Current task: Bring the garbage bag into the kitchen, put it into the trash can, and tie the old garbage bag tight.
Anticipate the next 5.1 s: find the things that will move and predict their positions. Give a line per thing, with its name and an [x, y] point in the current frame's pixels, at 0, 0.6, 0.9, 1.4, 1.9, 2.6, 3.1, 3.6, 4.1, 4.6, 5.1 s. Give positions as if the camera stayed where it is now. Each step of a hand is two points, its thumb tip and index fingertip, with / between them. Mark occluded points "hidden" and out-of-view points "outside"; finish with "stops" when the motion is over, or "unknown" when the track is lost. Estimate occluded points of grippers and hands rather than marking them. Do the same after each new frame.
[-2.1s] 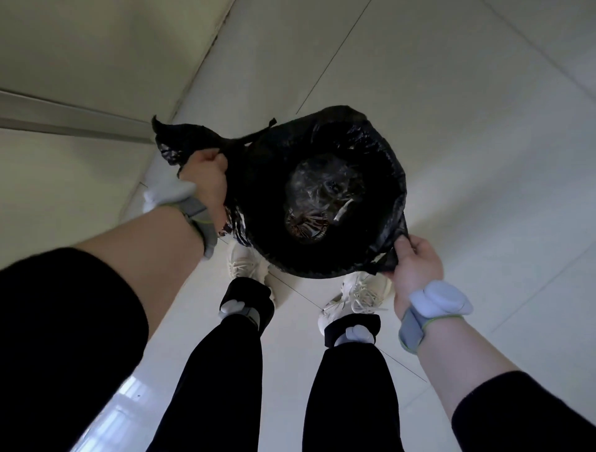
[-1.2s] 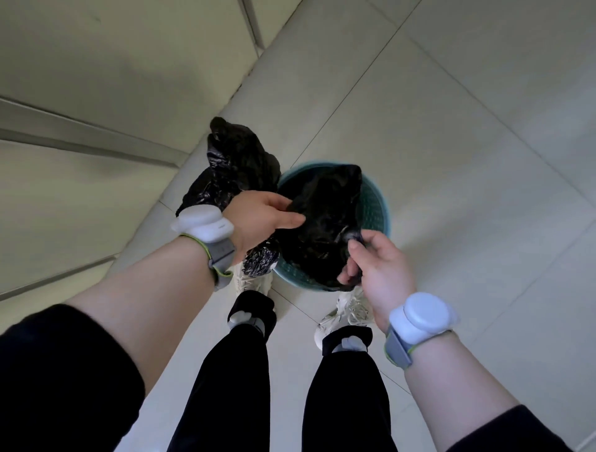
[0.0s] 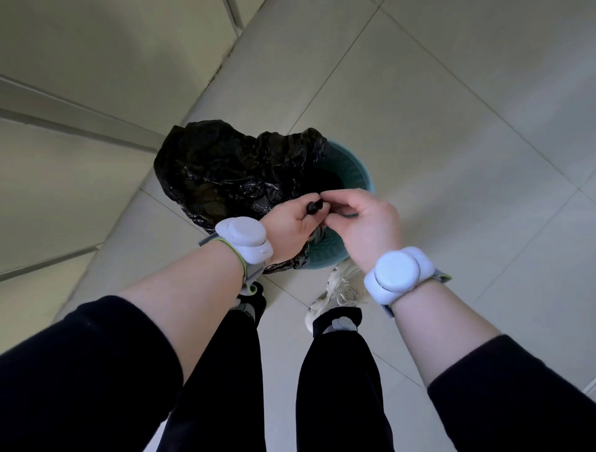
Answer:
filled black garbage bag: [321, 191] [306, 199] [305, 197] [297, 201] [295, 202] [322, 187] [427, 55] [410, 117] [399, 153] [401, 143] [401, 143]
empty black garbage bag: [228, 177] [213, 162] [215, 157] [204, 199] [229, 230] [210, 227] [271, 201] [361, 198] [344, 194] [328, 192] [318, 215]
left hand: [324, 207]/[328, 219] [289, 214]/[303, 205] [283, 205]/[302, 195] [253, 203]/[252, 203] [240, 188]/[242, 191] [248, 168]/[240, 166] [298, 128]/[296, 130] [320, 186]/[326, 152] [297, 189]/[309, 166] [284, 195]/[283, 142] [256, 193]/[243, 168]
right hand: [328, 217]/[317, 196] [309, 202]/[288, 193] [306, 205]/[292, 201] [358, 192]/[355, 184] [300, 221]/[299, 191] [346, 171]/[366, 169] [539, 21]/[568, 16] [451, 97]/[450, 97] [427, 166]/[432, 160] [362, 204]/[378, 158] [383, 175]/[390, 189]

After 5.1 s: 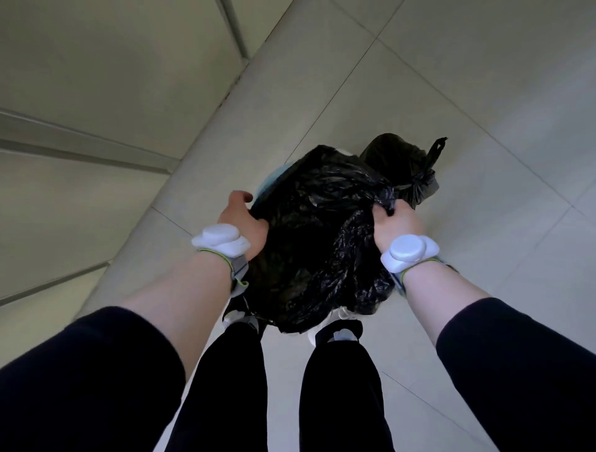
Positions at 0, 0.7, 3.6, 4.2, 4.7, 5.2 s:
filled black garbage bag: [400, 166] [400, 166] [400, 166] [400, 166] [401, 167] [407, 187]
empty black garbage bag: [319, 238] [297, 212] [265, 165] [281, 170] stops
teal plastic trash can: [303, 219] [303, 219] [267, 167] [279, 171] stops
left hand: [261, 218]/[249, 195] [225, 209]/[247, 195] [250, 218]/[247, 214] [327, 237]/[329, 236] [337, 231]/[341, 229] [373, 235]/[372, 222]
right hand: [378, 202]/[385, 213] [353, 190]/[357, 203] [333, 192]/[322, 197] [376, 182]/[369, 179] [379, 177]/[377, 175] [412, 214]/[408, 212]

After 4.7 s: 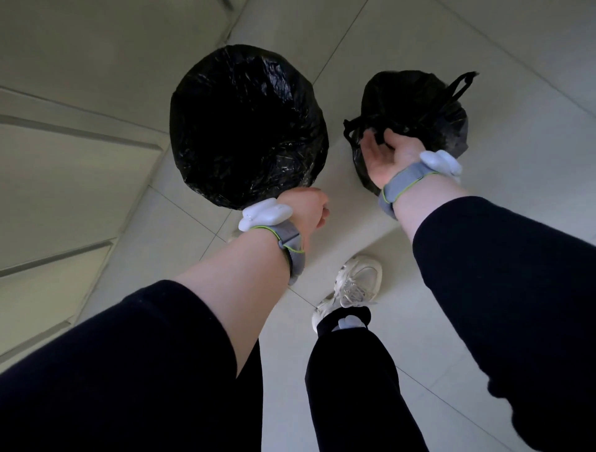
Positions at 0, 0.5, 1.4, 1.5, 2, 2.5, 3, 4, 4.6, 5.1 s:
filled black garbage bag: [412, 121] [410, 143] hidden hidden hidden hidden hidden hidden hidden hidden
left hand: [323, 202]/[327, 198] [355, 201]/[356, 186] unknown
right hand: [380, 133]/[376, 131] [417, 176]/[407, 171] unknown

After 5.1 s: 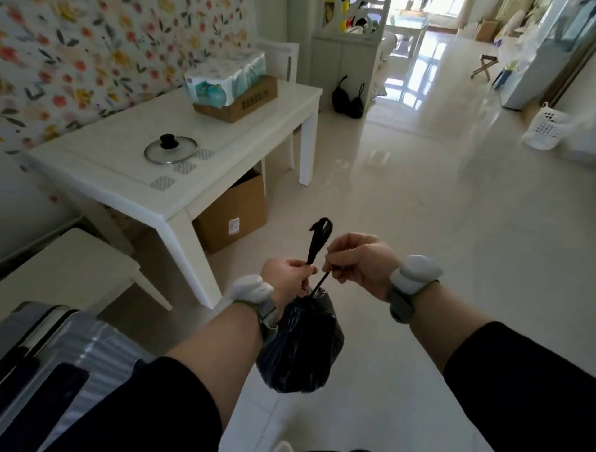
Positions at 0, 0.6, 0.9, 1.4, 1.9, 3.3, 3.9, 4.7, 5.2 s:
filled black garbage bag: [301, 343] [361, 205] [375, 160] [375, 110] [393, 85] [369, 43] [355, 39] [344, 34] [332, 38]
left hand: [312, 267]/[314, 273] [352, 165]/[353, 176] [367, 136]/[367, 136] [379, 88]/[384, 86] [384, 67]/[385, 63] [365, 35]/[366, 33] [355, 34]/[354, 34] [337, 32]/[337, 31] [326, 36]/[326, 36]
right hand: [328, 262]/[328, 254] [360, 169]/[360, 166] [372, 145]/[374, 142] [378, 98]/[373, 93] [384, 72]/[384, 69] [364, 31]/[363, 27] [353, 27]/[354, 27] [340, 27]/[342, 26] [332, 33]/[333, 33]

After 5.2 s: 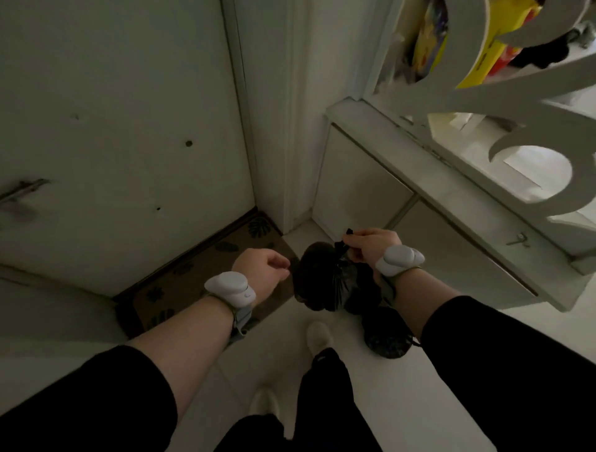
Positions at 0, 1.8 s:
filled black garbage bag: [325, 277] [322, 237]
left hand: [288, 270]/[290, 263] [297, 246]/[296, 244]
right hand: [341, 236]/[347, 238] [327, 237]/[328, 239]

